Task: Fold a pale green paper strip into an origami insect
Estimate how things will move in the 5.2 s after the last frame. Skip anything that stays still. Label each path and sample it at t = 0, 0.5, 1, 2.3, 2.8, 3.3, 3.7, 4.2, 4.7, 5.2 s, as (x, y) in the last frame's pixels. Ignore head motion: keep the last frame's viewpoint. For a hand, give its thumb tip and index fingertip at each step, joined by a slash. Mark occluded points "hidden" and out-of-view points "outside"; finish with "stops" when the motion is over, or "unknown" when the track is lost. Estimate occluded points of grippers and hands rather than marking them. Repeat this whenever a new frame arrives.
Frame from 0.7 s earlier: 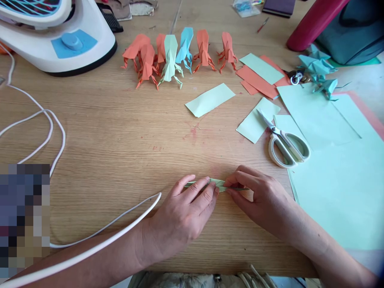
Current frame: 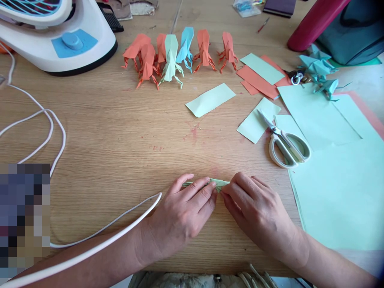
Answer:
pale green partly folded origami insect: (218, 184) (218, 184) (221, 185) (221, 186) (220, 185) (222, 186) (221, 186) (222, 187) (219, 193) (231, 196)
left hand: (208, 205)/(216, 195) (209, 204)/(218, 193) (208, 205)/(220, 192) (207, 203)/(221, 192) (206, 206)/(221, 192) (209, 208)/(223, 193) (210, 210)/(222, 193) (210, 203)/(223, 196) (219, 198)/(215, 194) (250, 201)/(226, 180)
right hand: (231, 190)/(230, 204) (232, 201)/(226, 207) (229, 215)/(221, 205) (234, 210)/(224, 200) (234, 218)/(226, 209) (240, 233)/(233, 229) (238, 235)/(229, 218) (236, 243)/(226, 225) (245, 230)/(238, 227) (257, 201)/(246, 190)

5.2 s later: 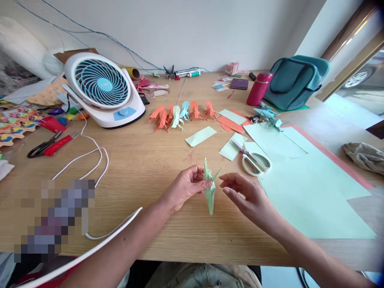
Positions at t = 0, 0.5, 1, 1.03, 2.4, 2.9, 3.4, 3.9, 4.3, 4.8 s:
pale green partly folded origami insect: (209, 186) (199, 182) (202, 179) (203, 179) (206, 183) (207, 179) (209, 182) stops
left hand: (217, 183)/(208, 179) (209, 181)/(198, 184) (211, 180)/(200, 185) (212, 181)/(201, 185) (199, 182)/(196, 183) (200, 180)/(199, 181) (204, 183)/(203, 184) (203, 180)/(203, 184) (202, 181)/(207, 184) (202, 185)/(208, 191)
right hand: (225, 188)/(221, 185) (201, 184)/(207, 190) (203, 188)/(209, 193) (203, 189)/(210, 193) (211, 186)/(212, 190) (209, 185)/(215, 190) (209, 187)/(212, 192) (207, 183)/(213, 190) (210, 180)/(215, 189) (211, 183)/(214, 189)

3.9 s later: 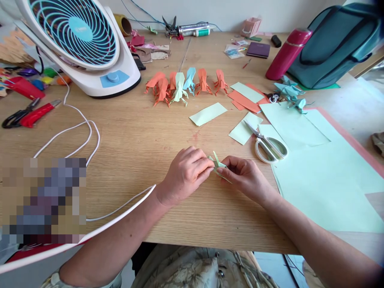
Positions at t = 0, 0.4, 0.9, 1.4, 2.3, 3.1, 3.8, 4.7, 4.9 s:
pale green partly folded origami insect: (217, 166) (220, 164) (222, 167) (226, 162) (222, 163) (221, 163) (216, 169) (214, 179) (215, 181)
left hand: (212, 165)/(211, 169) (211, 167)/(217, 170) (212, 171)/(218, 178) (216, 167)/(217, 164) (217, 168)/(213, 172) (220, 167)/(218, 164) (224, 170)/(213, 170) (225, 178)/(206, 178) (225, 180)/(208, 180)
right hand: (216, 169)/(222, 176) (221, 166)/(224, 175) (224, 170)/(224, 177) (223, 166)/(232, 172) (221, 168)/(225, 175) (218, 169)/(225, 174) (212, 174)/(216, 175) (219, 170)/(220, 175) (219, 170)/(222, 177)

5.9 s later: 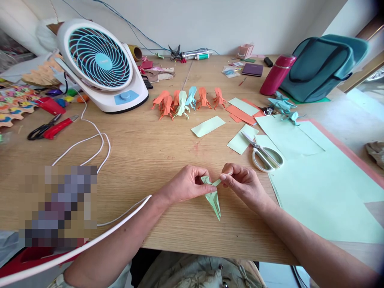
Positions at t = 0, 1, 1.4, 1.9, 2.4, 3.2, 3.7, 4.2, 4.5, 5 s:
pale green partly folded origami insect: (212, 193) (212, 193) (211, 187) (212, 182) (214, 178) (213, 176) (211, 174) (210, 175) (209, 171) (209, 169)
left hand: (218, 190)/(204, 189) (219, 188)/(208, 188) (217, 183)/(204, 185) (218, 178)/(211, 179) (212, 175)/(204, 179) (220, 175)/(217, 176) (215, 170)/(207, 180) (217, 173)/(205, 179) (217, 169)/(207, 177) (215, 167)/(205, 176)
right hand: (219, 176)/(228, 185) (229, 163)/(229, 173) (215, 180)/(214, 186) (212, 185)/(216, 185) (215, 180)/(218, 183) (213, 182)/(217, 182) (214, 176)/(214, 181) (212, 179)/(213, 183) (209, 182)/(215, 188) (207, 181)/(212, 190)

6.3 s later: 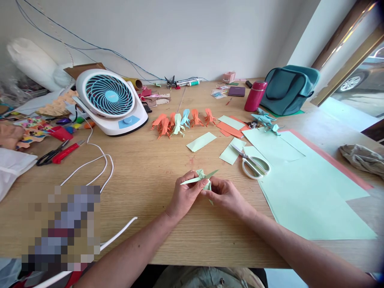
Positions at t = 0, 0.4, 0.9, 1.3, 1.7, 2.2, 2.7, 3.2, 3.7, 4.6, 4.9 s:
pale green partly folded origami insect: (205, 181) (204, 182) (201, 184) (196, 178) (193, 177) (203, 184) (208, 185) (209, 184) stops
left hand: (209, 179)/(202, 187) (207, 178)/(198, 188) (206, 180)/(196, 191) (200, 174)/(195, 183) (196, 173)/(191, 182) (204, 184)/(203, 190) (209, 188)/(209, 188) (210, 188)/(205, 191) (210, 188)/(205, 191) (205, 184)/(202, 187) (205, 182)/(201, 185)
right hand: (200, 191)/(210, 195) (205, 185)/(209, 191) (205, 192)/(210, 199) (204, 194)/(209, 199) (205, 191)/(212, 198) (208, 188)/(209, 187) (210, 186)/(213, 191) (211, 184)/(213, 186) (210, 185)/(214, 191) (207, 186)/(211, 186) (209, 184)/(210, 184)

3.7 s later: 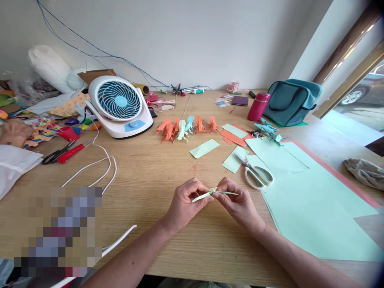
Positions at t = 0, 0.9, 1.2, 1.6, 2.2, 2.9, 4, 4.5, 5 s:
left hand: (213, 196)/(208, 199) (208, 191)/(205, 195) (208, 189)/(204, 193) (210, 192)/(209, 192) (210, 191)/(207, 190) (211, 188)/(205, 195) (214, 184)/(208, 194) stops
right hand: (213, 193)/(217, 199) (211, 194)/(214, 194) (212, 192)/(213, 192) (215, 192)/(215, 193) (217, 193)/(216, 194) (213, 193)/(213, 194) stops

